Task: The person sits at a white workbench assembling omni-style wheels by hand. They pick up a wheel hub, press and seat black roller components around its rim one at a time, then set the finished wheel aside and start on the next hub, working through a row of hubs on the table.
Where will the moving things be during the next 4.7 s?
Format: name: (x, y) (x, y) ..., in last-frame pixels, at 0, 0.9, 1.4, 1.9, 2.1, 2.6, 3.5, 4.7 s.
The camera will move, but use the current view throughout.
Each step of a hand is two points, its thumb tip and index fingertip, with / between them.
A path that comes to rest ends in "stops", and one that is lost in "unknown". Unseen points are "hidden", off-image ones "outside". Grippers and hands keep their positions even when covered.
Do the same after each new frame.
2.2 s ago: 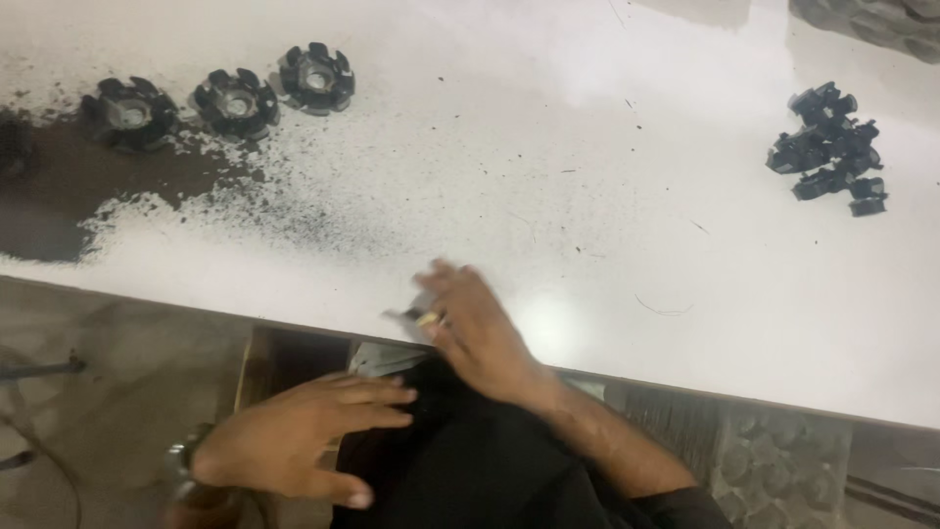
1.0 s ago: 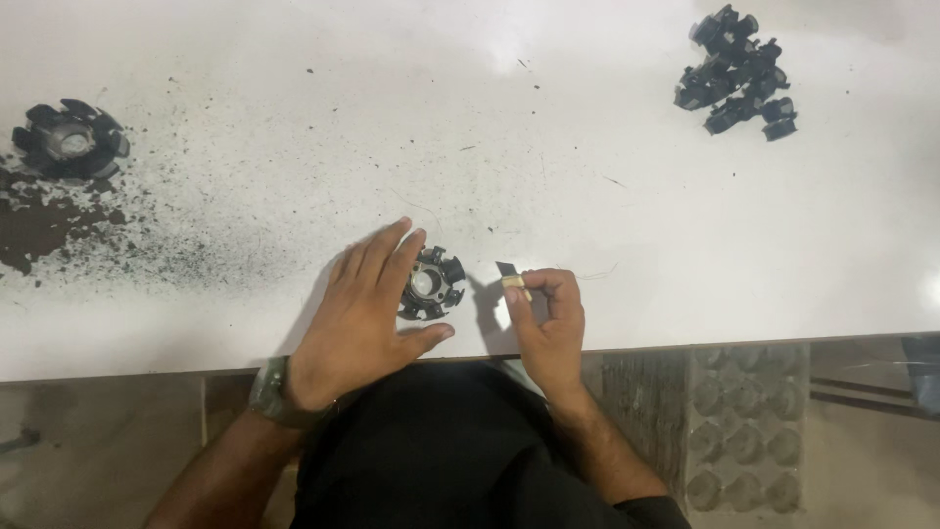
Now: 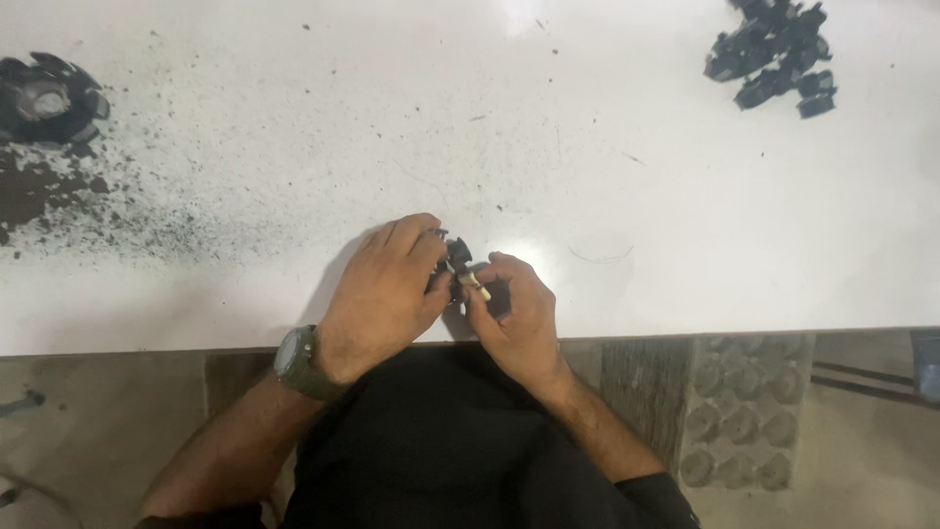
small blade with pale taped grip: (476, 284) (479, 309) (473, 305) (476, 307) (474, 306) (475, 305) (484, 294) (476, 303)
black notched wheel hub with metal centre: (436, 269) (439, 292) (438, 292) (437, 292) (438, 292) (440, 290) (435, 296) (437, 300)
left hand: (444, 280)/(440, 249) (443, 294)/(438, 280) (448, 297)/(443, 283) (439, 290)/(435, 282) (439, 289)/(436, 279) (442, 289)/(439, 277) (430, 292)/(424, 264) (427, 292)/(421, 282)
right hand: (468, 287)/(483, 268) (469, 304)/(477, 291) (466, 304)/(469, 287) (466, 303)/(473, 292) (465, 301)/(470, 290) (468, 300)/(467, 290) (468, 289)/(478, 275) (460, 301)/(464, 290)

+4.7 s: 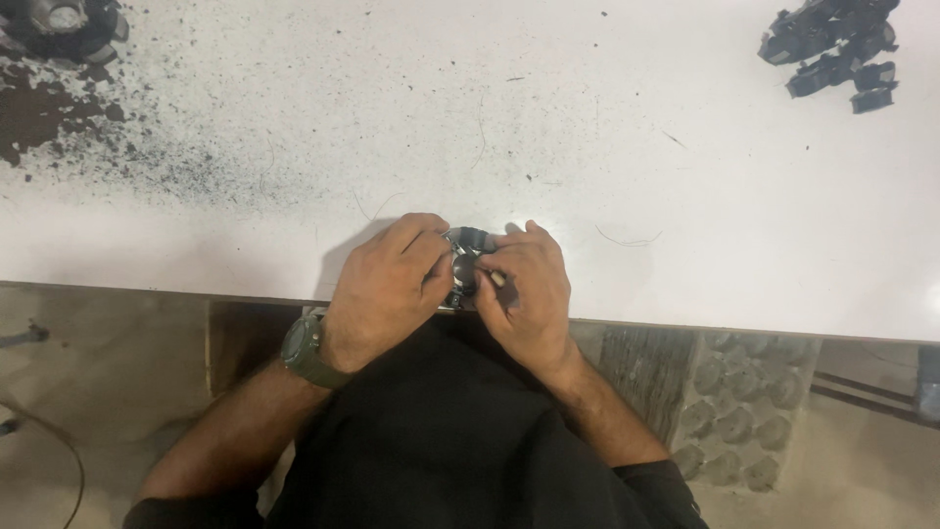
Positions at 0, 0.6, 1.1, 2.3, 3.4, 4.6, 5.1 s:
small blade with pale taped grip: (496, 276) (560, 247) (607, 225) (503, 268) (495, 267) (499, 273) (504, 262)
black notched wheel hub with metal centre: (457, 269) (454, 270) (576, 226) (620, 210) stops
black notched wheel hub with metal centre: (62, 19) (62, 19) (40, 3) (453, 241) (459, 247) stops
left hand: (446, 260)/(442, 249) (447, 272)/(441, 259) outside (456, 256)/(451, 230) (462, 260)/(457, 247) (453, 240)/(447, 219) (445, 245)/(444, 225)
right hand: (479, 272)/(486, 261) (478, 271)/(479, 264) (595, 221)/(608, 210) (495, 269)/(506, 255) (488, 262)/(492, 250) (491, 265)/(495, 254) (493, 257)/(502, 245)

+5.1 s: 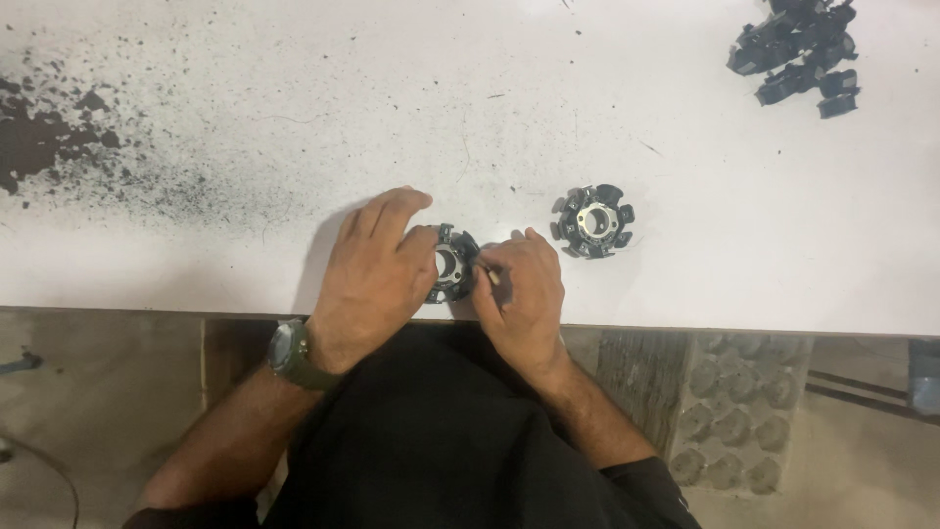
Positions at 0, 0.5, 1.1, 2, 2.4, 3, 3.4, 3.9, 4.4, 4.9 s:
small blade with pale taped grip: (491, 273) (481, 287) (477, 292) (500, 289) (589, 257) (598, 262) (603, 259) (484, 299) stops
black notched wheel hub with metal centre: (445, 263) (451, 275) (450, 278) (475, 275) (563, 245) (574, 249) stops
black notched wheel hub with metal centre: hidden (507, 23) (507, 23) (507, 23) (518, 19) (479, 231) (445, 266) (441, 276) stops
left hand: (432, 258)/(431, 239) (438, 264)/(435, 248) (432, 275)/(432, 254) (448, 236)/(439, 211) (557, 63)/outside (463, 265)/(513, 178) (452, 306)/(469, 278) (446, 284)/(441, 264) stops
right hand: (480, 269)/(487, 256) (469, 284)/(472, 272) (461, 285)/(466, 275) (492, 285)/(492, 276) (578, 255)/(588, 246) (585, 254)/(597, 248) (590, 258)/(606, 249) (475, 294)/(482, 281) stops

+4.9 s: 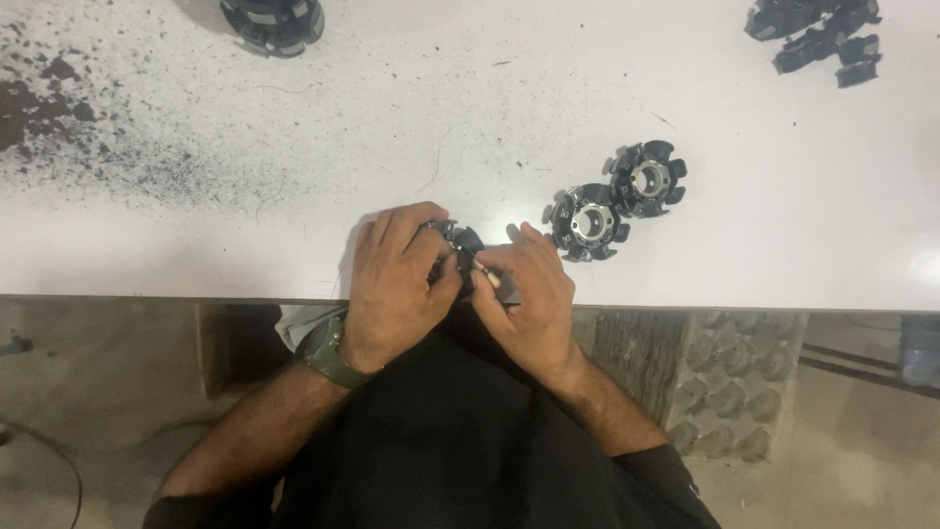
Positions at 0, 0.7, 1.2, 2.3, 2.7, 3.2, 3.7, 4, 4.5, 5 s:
small blade with pale taped grip: (489, 275) (488, 279) (503, 275) (501, 276) (503, 275) (496, 277) (507, 276) (502, 266) stops
left hand: (452, 260)/(444, 251) (450, 259)/(446, 249) (431, 251)/(422, 237) (460, 261)/(454, 252) (461, 264)/(449, 247) (460, 259)/(453, 253) (440, 245)/(429, 239) (453, 257)/(438, 236) (444, 247)/(449, 224) (447, 250)/(450, 230)
right hand: (477, 271)/(484, 258) (477, 270)/(479, 259) (494, 268)/(501, 256) (487, 271)/(498, 260) (490, 272)/(500, 259) (481, 270)/(489, 259) (497, 266)/(504, 255) (490, 257)/(498, 245) stops

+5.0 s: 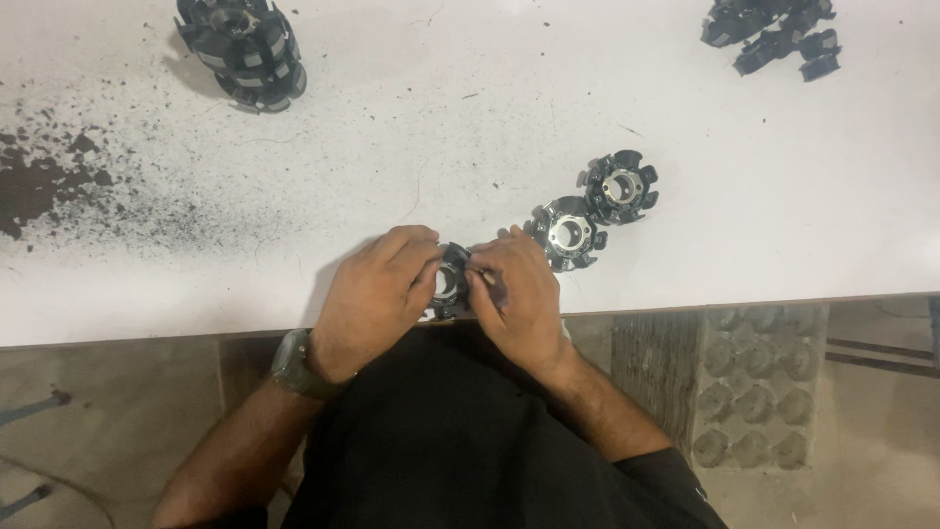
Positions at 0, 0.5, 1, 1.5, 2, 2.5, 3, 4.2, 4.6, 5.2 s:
small blade with pale taped grip: (486, 276) (479, 288) (476, 291) (541, 266) (596, 225) (592, 225) (592, 222) (483, 283) stops
black notched wheel hub with metal centre: (442, 281) (447, 284) (444, 284) (512, 269) (570, 228) stops
black notched wheel hub with metal centre: (232, 19) (229, 23) (225, 27) (222, 30) (277, 69) (287, 142) (438, 266) (445, 270) stops
black notched wheel hub with metal centre: (245, 54) (245, 54) (245, 54) (237, 56) (281, 88) (295, 152) stops
short stack of black wheel hubs: (260, 82) (260, 82) (260, 82) (253, 82) (286, 110) (302, 166) stops
left hand: (435, 271)/(435, 252) (429, 273)/(427, 257) (427, 282)/(423, 268) (299, 74)/(215, 1) (324, 112)/outside (331, 199)/(301, 72) (458, 308)/(466, 202) (457, 277)/(452, 263) (451, 269)/(442, 264) (449, 269)/(445, 258)
right hand: (471, 274)/(475, 261) (466, 287)/(466, 274) (464, 287)/(462, 274) (526, 260)/(533, 252) (582, 221)/(594, 213) (581, 220)/(594, 211) (583, 219)/(594, 206) (475, 278)/(478, 267) (476, 280)/(480, 266) (473, 276)/(471, 265)

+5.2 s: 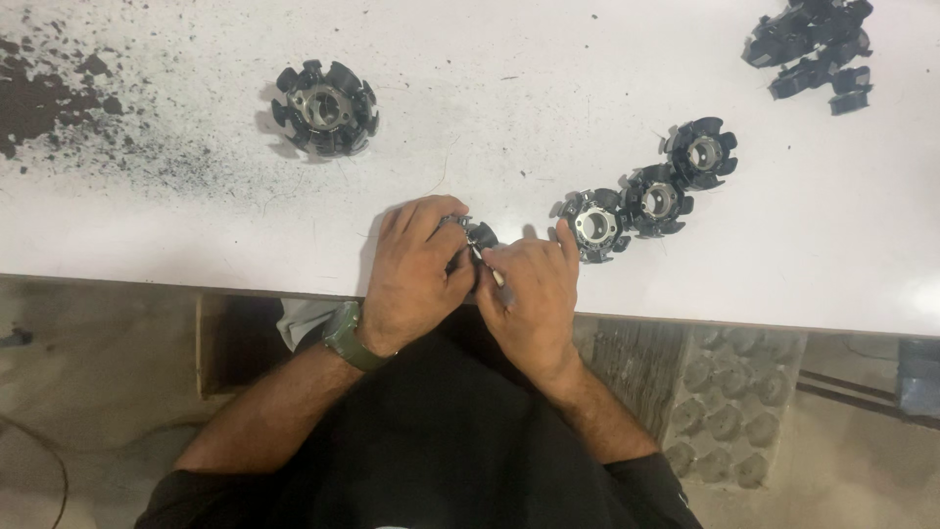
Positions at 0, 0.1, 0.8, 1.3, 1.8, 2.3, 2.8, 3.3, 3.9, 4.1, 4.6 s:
small blade with pale taped grip: (495, 273) (494, 270) (507, 264) (507, 259) (508, 258) (504, 277) (499, 281) (501, 269) (521, 260) (522, 262) (488, 269)
black notched wheel hub with metal centre: (461, 254) (461, 254) (460, 255) (460, 256) (461, 255) (467, 263) (464, 264) (479, 258) (534, 162) stops
black notched wheel hub with metal centre: (325, 106) (325, 106) (325, 106) (325, 106) (325, 106) (325, 106) (325, 106) (325, 106) (423, 219) (447, 253) (449, 250)
left hand: (463, 255)/(461, 243) (463, 256)/(462, 243) (462, 252)/(455, 231) (447, 244)/(448, 227) (449, 245)/(454, 232) (457, 248)/(458, 232) (447, 263)/(452, 246) (441, 251)/(440, 244) (445, 257)/(429, 145) (475, 289)/(467, 203) (448, 255)/(442, 242)
right hand: (486, 265)/(488, 254) (485, 264)/(486, 251) (500, 256)/(509, 245) (498, 255)/(507, 242) (498, 253)/(505, 241) (491, 269)/(498, 262) (484, 273)/(491, 265) (488, 250)/(491, 244) (519, 266)/(531, 258) (519, 268)/(531, 259) (476, 264)/(482, 249)

